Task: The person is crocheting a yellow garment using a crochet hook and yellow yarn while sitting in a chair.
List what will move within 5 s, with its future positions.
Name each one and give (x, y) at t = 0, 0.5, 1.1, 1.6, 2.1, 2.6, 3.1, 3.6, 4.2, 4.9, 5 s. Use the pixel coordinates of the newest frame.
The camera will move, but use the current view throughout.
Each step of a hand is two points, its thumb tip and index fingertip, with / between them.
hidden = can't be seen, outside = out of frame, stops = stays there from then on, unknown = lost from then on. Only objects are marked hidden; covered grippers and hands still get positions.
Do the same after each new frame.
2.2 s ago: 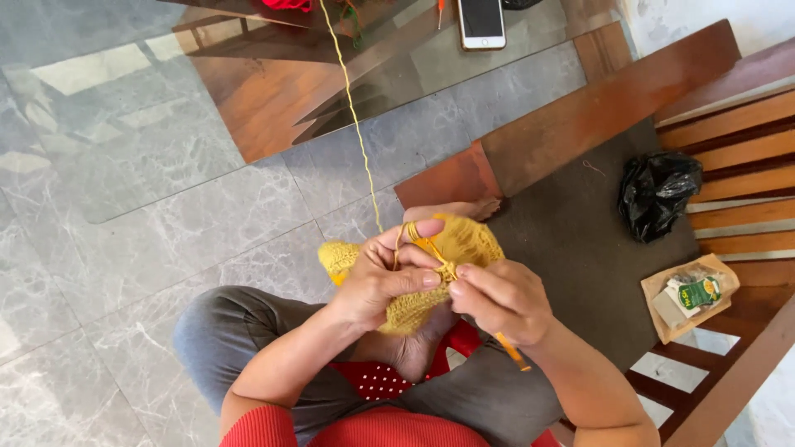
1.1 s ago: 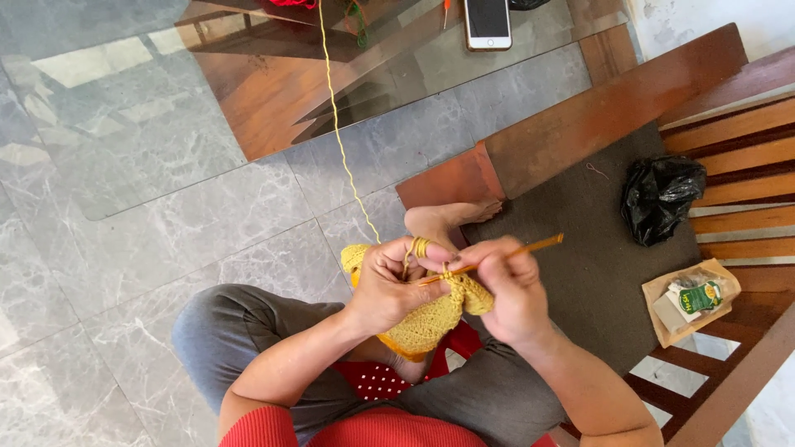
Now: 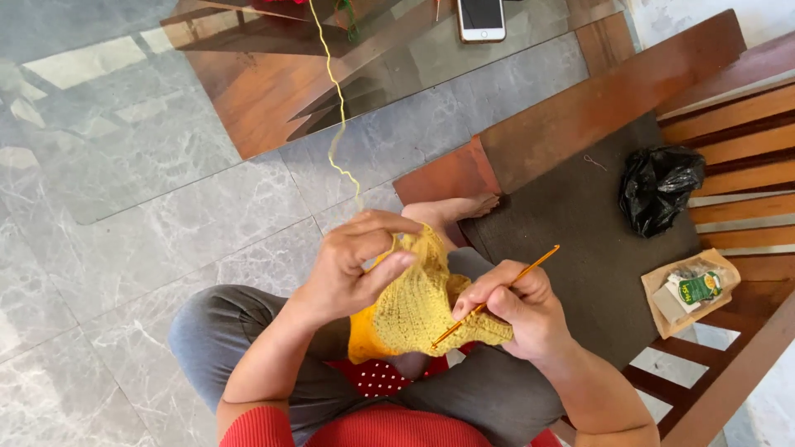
orange crochet hook: (497, 296) (506, 291) (506, 292) (521, 306) (515, 271) (499, 301) (488, 296) (495, 317) (507, 335) (504, 321) (505, 322)
yellow crocheted garment: (416, 304) (419, 275) (421, 263) (399, 255) (382, 256) (400, 267) (410, 268) (392, 258) (398, 275) (397, 301) (400, 311)
left hand: (413, 255)/(383, 270) (454, 306)/(437, 222) (447, 290)/(434, 224) (452, 287)/(447, 230) (442, 298)/(451, 262) (449, 289)/(415, 194) (434, 283)/(403, 188) (434, 276)/(404, 189) (421, 285)/(426, 210) (418, 321)/(455, 250) (415, 327)/(461, 257)
right hand: (495, 295)/(475, 298) (502, 291)/(486, 281) (488, 290)/(473, 278) (507, 306)/(497, 291) (512, 267)/(493, 273) (476, 298)/(464, 287) (481, 278)/(469, 286) (496, 296)/(480, 299) (499, 329)/(491, 326) (486, 323)/(476, 326) (490, 325)/(477, 327)

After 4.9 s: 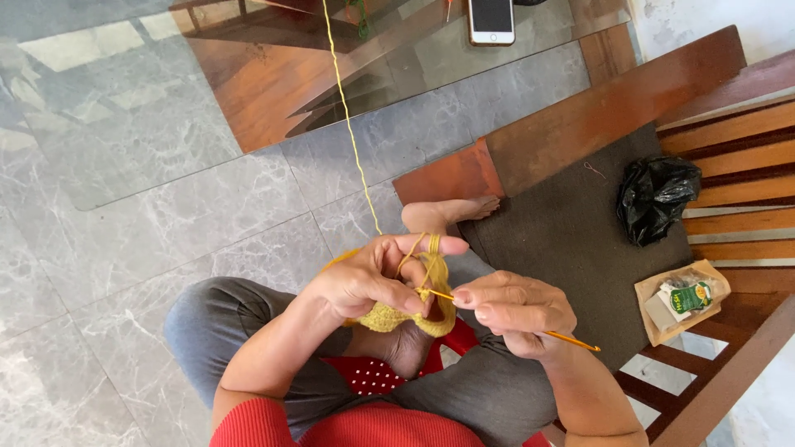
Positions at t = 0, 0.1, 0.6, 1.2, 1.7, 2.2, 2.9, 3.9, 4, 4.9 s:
orange crochet hook: (507, 318) (508, 318) (505, 270) (521, 253) (497, 257) (477, 235) (438, 219) (425, 282) (428, 284) (478, 291)
yellow crocheted garment: (400, 296) (403, 305) (376, 249) (436, 289) (425, 296) (405, 296) (353, 296) (325, 266) (335, 268) (352, 251)
left hand: (421, 316)/(459, 247) (418, 321)/(464, 254) (444, 290)/(428, 198) (447, 296)/(449, 220) (456, 289)/(450, 214) (429, 268)/(419, 202) (380, 262)/(366, 200) (409, 268)/(374, 190) (413, 278)/(383, 193) (400, 272)/(398, 204)
right hand: (489, 319)/(478, 322) (493, 321)/(480, 323) (491, 268)/(469, 263) (516, 250)/(494, 254) (504, 248)/(482, 254) (487, 224)/(462, 227) (448, 211)/(425, 209) (414, 272)/(398, 265) (416, 282)/(402, 273) (464, 291)/(446, 279)

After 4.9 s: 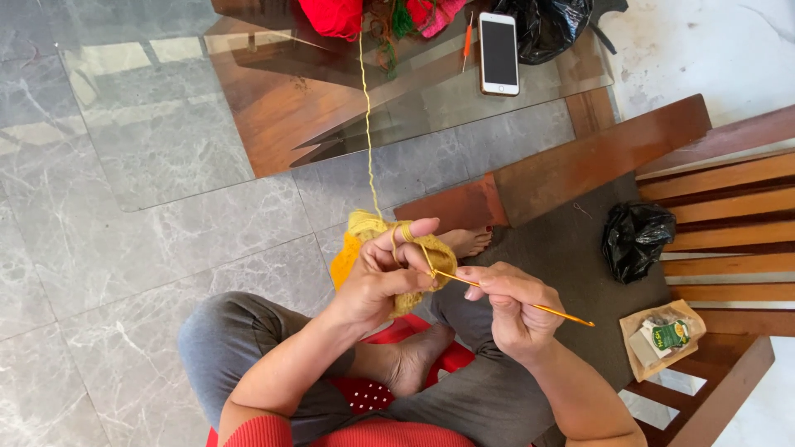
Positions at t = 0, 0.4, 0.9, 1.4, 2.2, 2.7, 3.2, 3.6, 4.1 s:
orange crochet hook: (509, 297) (506, 316) (482, 280) (491, 300) (505, 252) (507, 256) (496, 293) (478, 306) (518, 289)
yellow crocheted garment: (388, 261) (404, 289) (376, 267) (442, 270) (420, 297) (427, 283) (417, 263) (420, 273) (417, 268)
left hand: (431, 282)/(431, 222) (426, 283)/(439, 232) (451, 295)/(444, 230) (457, 293)/(449, 223) (448, 300)/(453, 250) (444, 293)/(457, 265) (445, 281)/(455, 264) (447, 292)/(437, 224) (439, 271)/(435, 255)
right hand: (497, 296)/(479, 286) (487, 314)/(475, 307) (483, 280)/(458, 273) (466, 284)/(463, 271) (502, 248)/(484, 255) (499, 254)/(483, 265) (461, 279)/(456, 277) (467, 292)/(457, 284) (508, 281)/(492, 277)

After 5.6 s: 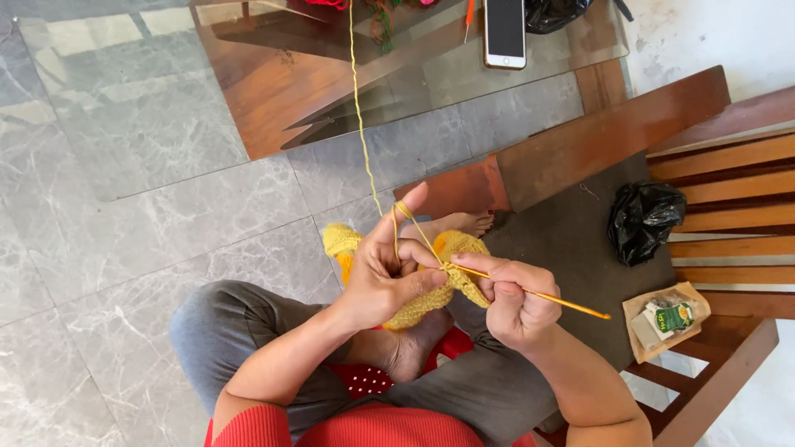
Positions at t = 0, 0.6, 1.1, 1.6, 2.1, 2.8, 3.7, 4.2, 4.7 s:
orange crochet hook: (524, 291) (494, 285) (488, 292) (504, 305) (519, 290) (482, 294) (489, 296) (499, 308) (483, 266)
yellow crocheted garment: (416, 276) (412, 298) (392, 248) (401, 272) (393, 286) (384, 247) (390, 247) (395, 260) (387, 255)
left hand: (444, 281)/(417, 189) (446, 284)/(434, 202) (433, 265)/(411, 191) (425, 270)/(428, 206) (420, 291)/(451, 239) (449, 281)/(430, 207) (438, 264)/(430, 220) (422, 269)/(421, 242) (446, 279)/(422, 249)
right hand: (503, 279)/(494, 274) (474, 279)/(469, 275) (466, 287)/(461, 280) (482, 301)/(476, 293) (509, 288)/(488, 282) (456, 290)/(452, 286) (469, 290)/(465, 284) (473, 304)/(471, 304) (467, 263)/(449, 252)

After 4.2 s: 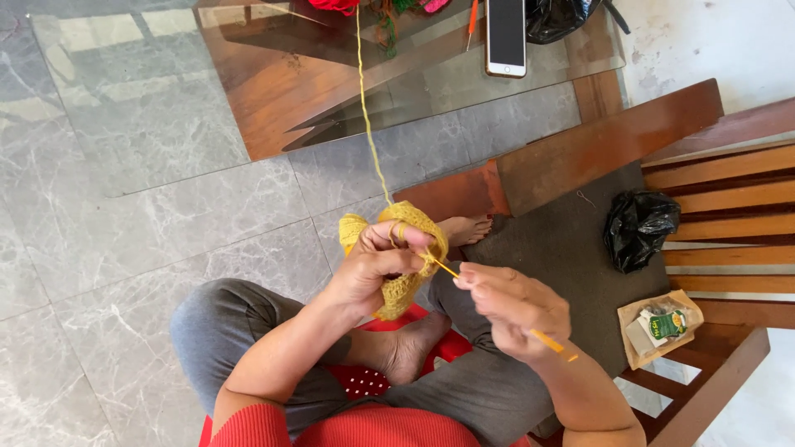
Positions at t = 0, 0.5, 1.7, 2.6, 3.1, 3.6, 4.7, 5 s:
orange crochet hook: (499, 304) (484, 264) (497, 266) (527, 248) (526, 255) (489, 306) (477, 285) (462, 288)
yellow crocheted garment: (397, 258) (390, 253) (430, 265) (430, 283) (430, 268) (407, 258) (419, 266) (405, 255)
left hand: (423, 267)/(423, 241) (447, 277)/(424, 247) (444, 269)/(435, 192) (442, 286)/(441, 204) (439, 279)/(443, 215) (442, 270)/(428, 202) (453, 281)/(445, 216) (445, 276)/(430, 206)
right hand: (474, 301)/(473, 300) (468, 261)/(451, 251) (474, 258)/(466, 246) (527, 243)/(504, 250) (515, 249)/(495, 254) (460, 293)/(458, 290) (448, 280)/(447, 270) (449, 284)/(437, 279)

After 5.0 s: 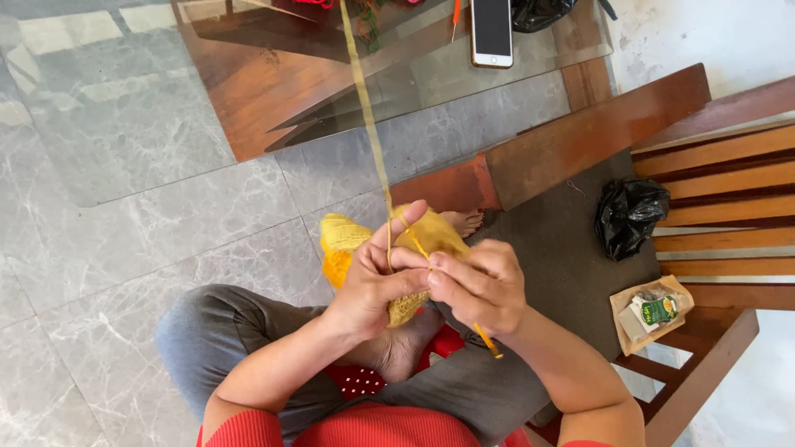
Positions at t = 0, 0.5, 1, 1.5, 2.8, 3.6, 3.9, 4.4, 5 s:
orange crochet hook: (453, 292) (509, 295) (502, 291) (511, 291) (483, 333) outside outside outside outside
yellow crocheted garment: (395, 258) (370, 245) (403, 272) (360, 245) (412, 352) outside outside outside outside
left hand: (437, 279)/(420, 207) (438, 278)/(432, 214) (430, 276)/(425, 211) (436, 285)/(440, 238) (431, 346)/(433, 262) outside outside outside outside/(474, 412)
right hand: (441, 287)/(429, 283) (488, 291)/(475, 277) (480, 288)/(465, 277) (485, 288)/(470, 277) (456, 336)/(444, 319) outside outside outside outside

